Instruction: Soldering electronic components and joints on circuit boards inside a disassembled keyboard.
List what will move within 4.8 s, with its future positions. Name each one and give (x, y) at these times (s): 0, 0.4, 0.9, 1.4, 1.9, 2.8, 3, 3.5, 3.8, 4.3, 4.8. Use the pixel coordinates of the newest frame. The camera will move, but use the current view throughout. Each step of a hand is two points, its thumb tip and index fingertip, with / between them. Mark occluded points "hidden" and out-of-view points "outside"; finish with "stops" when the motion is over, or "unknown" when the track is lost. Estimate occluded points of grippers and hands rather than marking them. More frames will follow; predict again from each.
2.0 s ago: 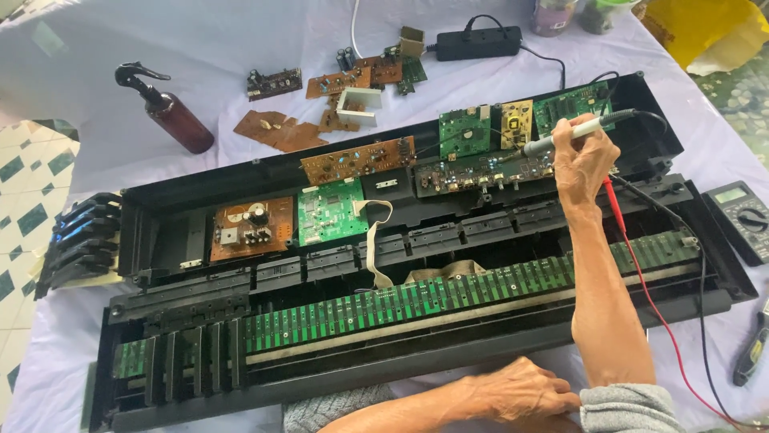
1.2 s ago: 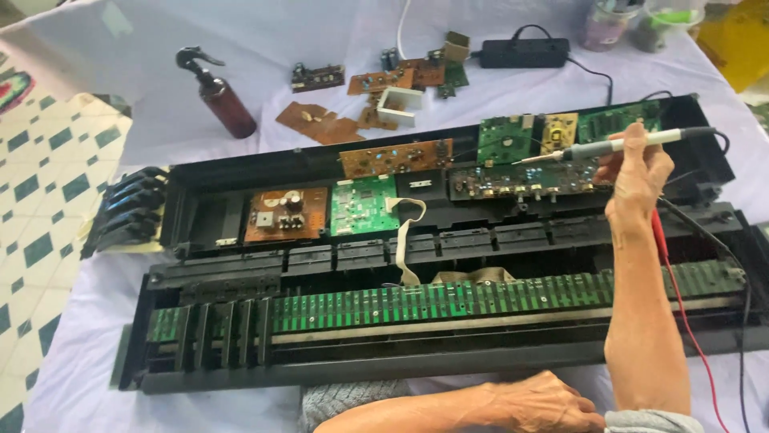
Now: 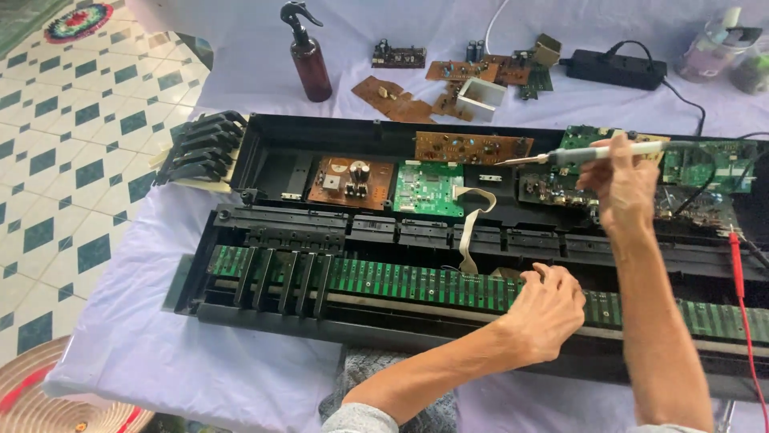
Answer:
white and grey soldering iron: (591, 154) (575, 160) (561, 164) (505, 169) (481, 166) (479, 173) stops
left hand: (553, 320)/(565, 284) (554, 322)/(568, 289) (558, 333)/(565, 305) (564, 335)/(569, 309) (571, 344)/(579, 317) (580, 339)/(581, 311) (577, 340)/(579, 312) (574, 342)/(577, 312) (578, 336)/(579, 311) (573, 341)/(578, 312) (572, 344)/(579, 317)
right hand: (617, 137)/(600, 146) (601, 145)/(583, 152) (583, 152)/(569, 156) (527, 156)/(509, 160) (505, 157)/(489, 158) (500, 164)/(490, 164) (502, 165)/(492, 168) (500, 166)/(490, 168) (501, 166)/(493, 167) (503, 164)/(491, 166) (498, 167)/(487, 168)

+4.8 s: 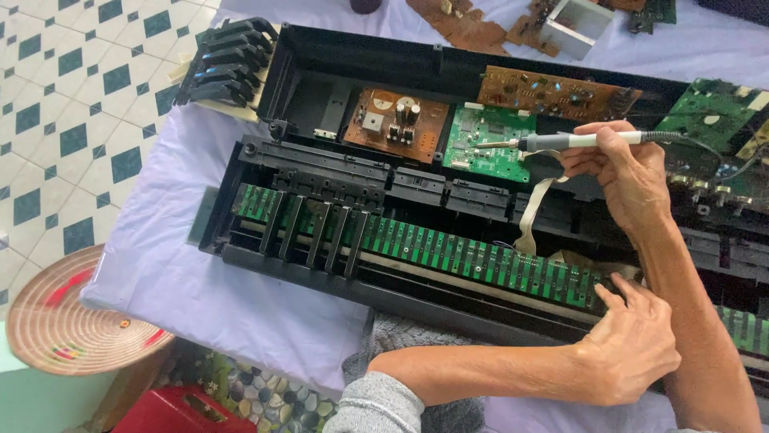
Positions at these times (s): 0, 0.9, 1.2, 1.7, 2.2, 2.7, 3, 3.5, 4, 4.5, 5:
white and grey soldering iron: (566, 142) (581, 137) (684, 124) outside outside outside outside (766, 156) (756, 156) outside outside
left hand: (637, 352)/(651, 323) (638, 350)/(649, 320) (625, 350)/(639, 313) (539, 226)/(546, 185) (498, 218)/(494, 188) (497, 210)/(487, 192) (501, 216)/(491, 191) (496, 221)/(488, 190) stops
right hand: (601, 134)/(582, 133) (617, 132)/(601, 129) (745, 113)/(714, 112) outside outside outside outside outside outside outside outside

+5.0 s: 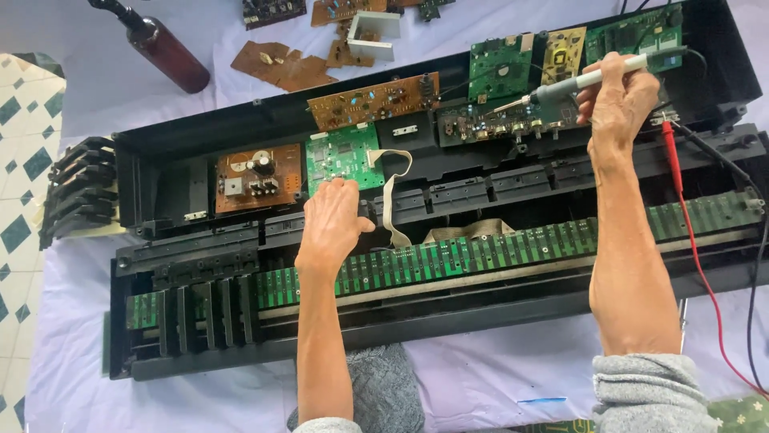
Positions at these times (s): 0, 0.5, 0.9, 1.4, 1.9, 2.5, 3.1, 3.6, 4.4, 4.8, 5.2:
white and grey soldering iron: (573, 84) (567, 84) (584, 76) (587, 75) (585, 79) (583, 80) (593, 75) (586, 77) (605, 72) (599, 73) (588, 77)
right hand: (610, 54)/(589, 72) (604, 53)/(582, 72) (625, 46)/(599, 65) (627, 42)/(608, 60) (620, 44)/(601, 64) (617, 48)/(598, 66) (628, 43)/(607, 62) (609, 44)/(599, 67) (635, 35)/(620, 56) (630, 37)/(615, 56) (608, 46)/(601, 65)

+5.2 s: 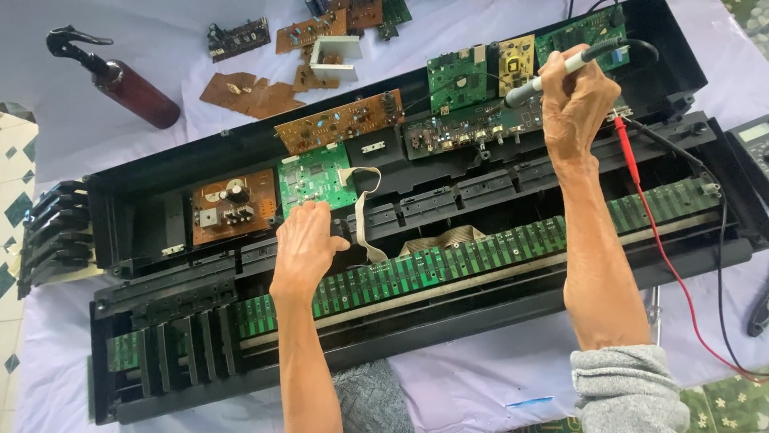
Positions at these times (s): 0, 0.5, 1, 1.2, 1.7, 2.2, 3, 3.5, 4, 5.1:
white and grey soldering iron: (537, 84) (537, 84) (554, 80) (557, 82) (546, 85) (543, 84) (504, 99) (501, 98) (502, 100) (497, 105)
right hand: (552, 54)/(548, 72) (554, 53)/(549, 70) (583, 45)/(565, 67) (591, 42)/(572, 68) (569, 46)/(556, 73) (566, 46)/(555, 73) (518, 66)/(512, 91) (523, 65)/(512, 88) (525, 65)/(515, 89) (520, 71)/(511, 93)

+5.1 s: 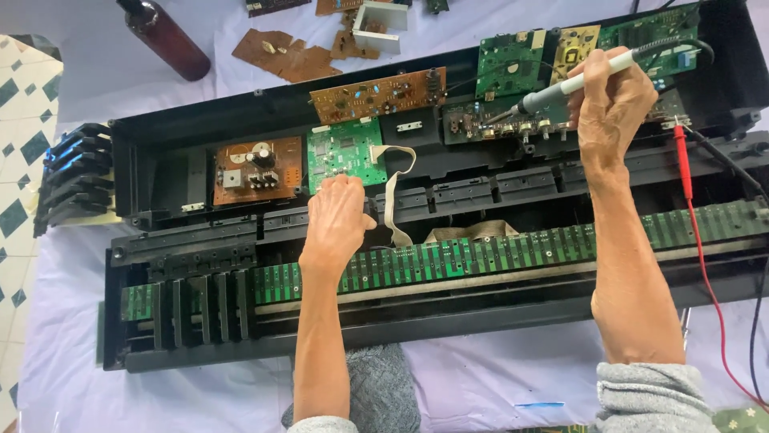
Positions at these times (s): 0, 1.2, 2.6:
white and grey soldering iron: (560, 89) (562, 88) (543, 90)
right hand: (595, 52)/(578, 77) (595, 53)/(578, 77) (564, 63)/(554, 83)

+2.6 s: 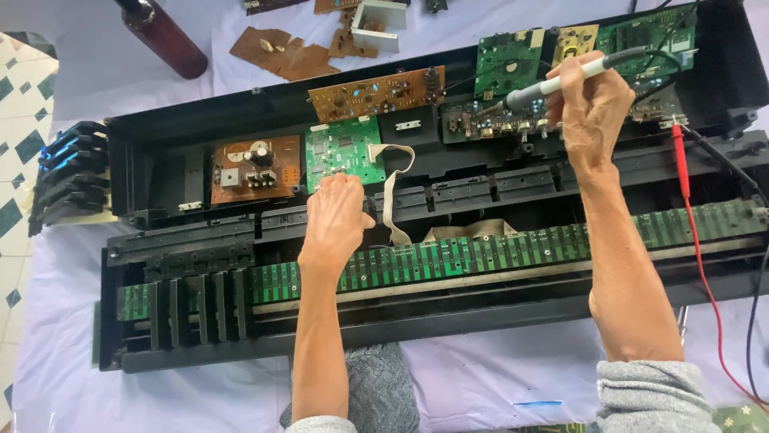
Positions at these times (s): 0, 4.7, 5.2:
left hand: (363, 219)/(353, 208) (388, 191)/(380, 173) (390, 187)/(382, 175)

